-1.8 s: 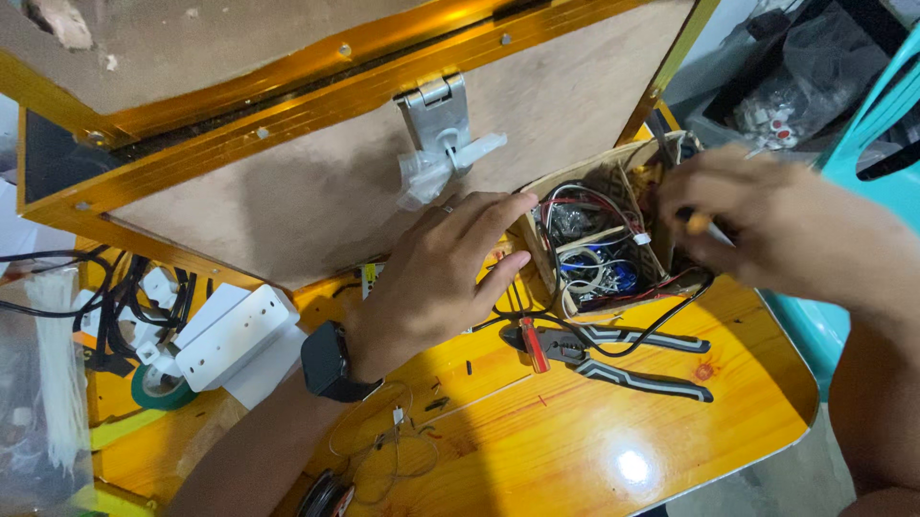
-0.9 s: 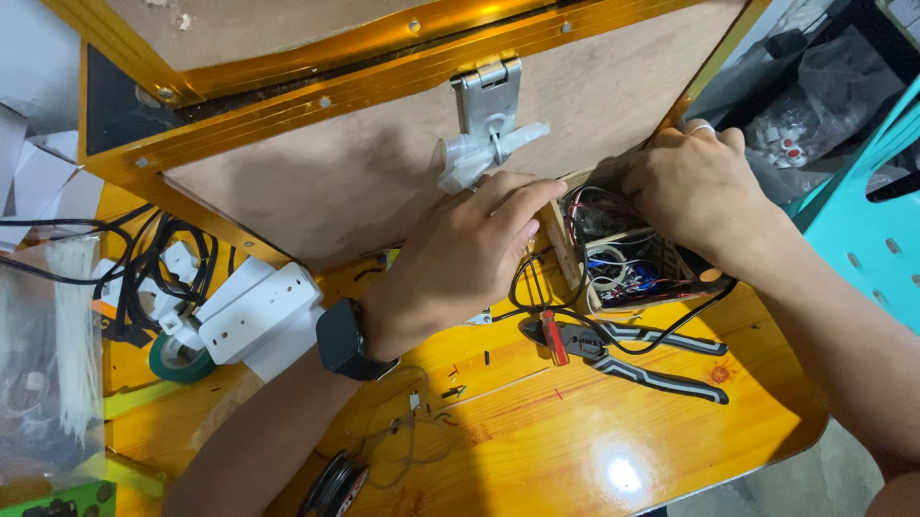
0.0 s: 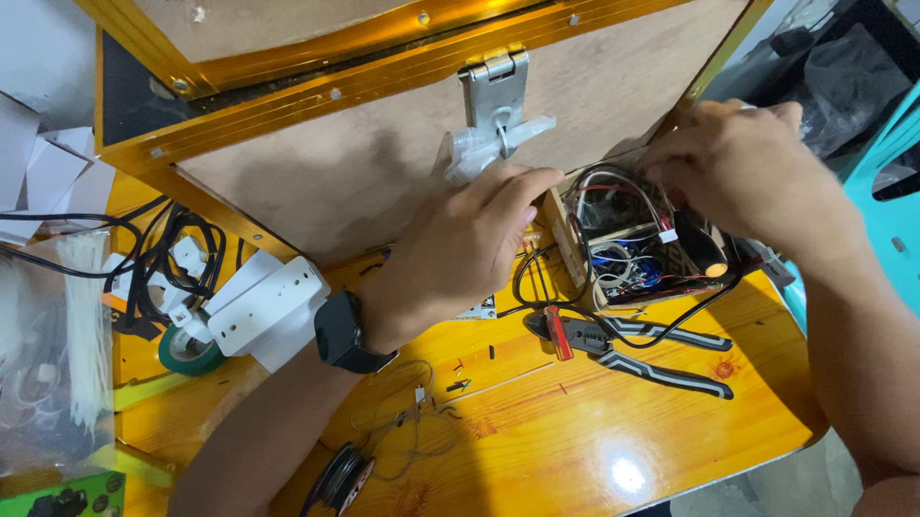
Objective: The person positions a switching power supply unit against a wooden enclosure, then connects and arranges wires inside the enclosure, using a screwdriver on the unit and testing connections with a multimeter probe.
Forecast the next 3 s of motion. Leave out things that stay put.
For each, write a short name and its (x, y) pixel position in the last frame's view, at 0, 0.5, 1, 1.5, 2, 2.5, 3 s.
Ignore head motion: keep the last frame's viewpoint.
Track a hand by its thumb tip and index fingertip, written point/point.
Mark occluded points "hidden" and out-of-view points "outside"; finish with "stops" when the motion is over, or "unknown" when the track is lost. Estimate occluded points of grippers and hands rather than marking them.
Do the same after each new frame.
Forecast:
red-handled screwdriver: (556, 329) (556, 329) (556, 329) (556, 329) (565, 357) (636, 199) (696, 113)
small black screw: hidden hidden (586, 193) (541, 199) (507, 182) (468, 154) (467, 156)
left hand: (532, 214)/(553, 176) (545, 217)/(549, 194) (575, 235)/(574, 203) (541, 213)/(541, 190) (514, 201)/(516, 162) (469, 170)/(453, 102) (465, 177)/(429, 90)
right hand: (659, 174)/(653, 165) (695, 157)/(691, 140) (603, 191)/(601, 188) (569, 272)/(552, 256) (586, 349)/(556, 354) (620, 244)/(623, 202) (703, 148)/(854, 15)

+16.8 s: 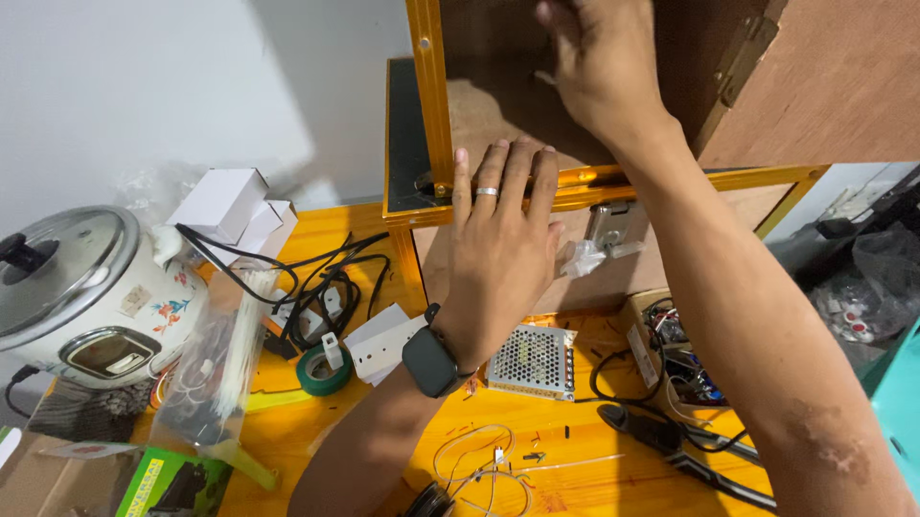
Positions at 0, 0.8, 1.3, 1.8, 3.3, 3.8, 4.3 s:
left hand: (560, 226)/(548, 150) (561, 225)/(550, 150) (561, 228)/(549, 151) (563, 234)/(548, 156) (584, 246)/(549, 152) (580, 247)/(547, 153) (579, 168)/(554, 114)

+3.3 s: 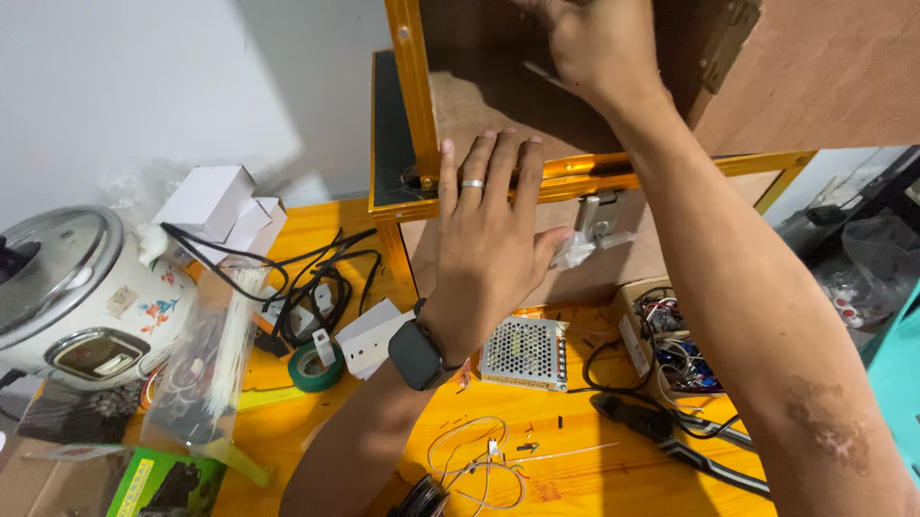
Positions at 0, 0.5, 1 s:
left hand: (571, 233)/(532, 138) (567, 233)/(531, 139) (563, 154)/(537, 101)
right hand: outside/(552, 6) outside outside

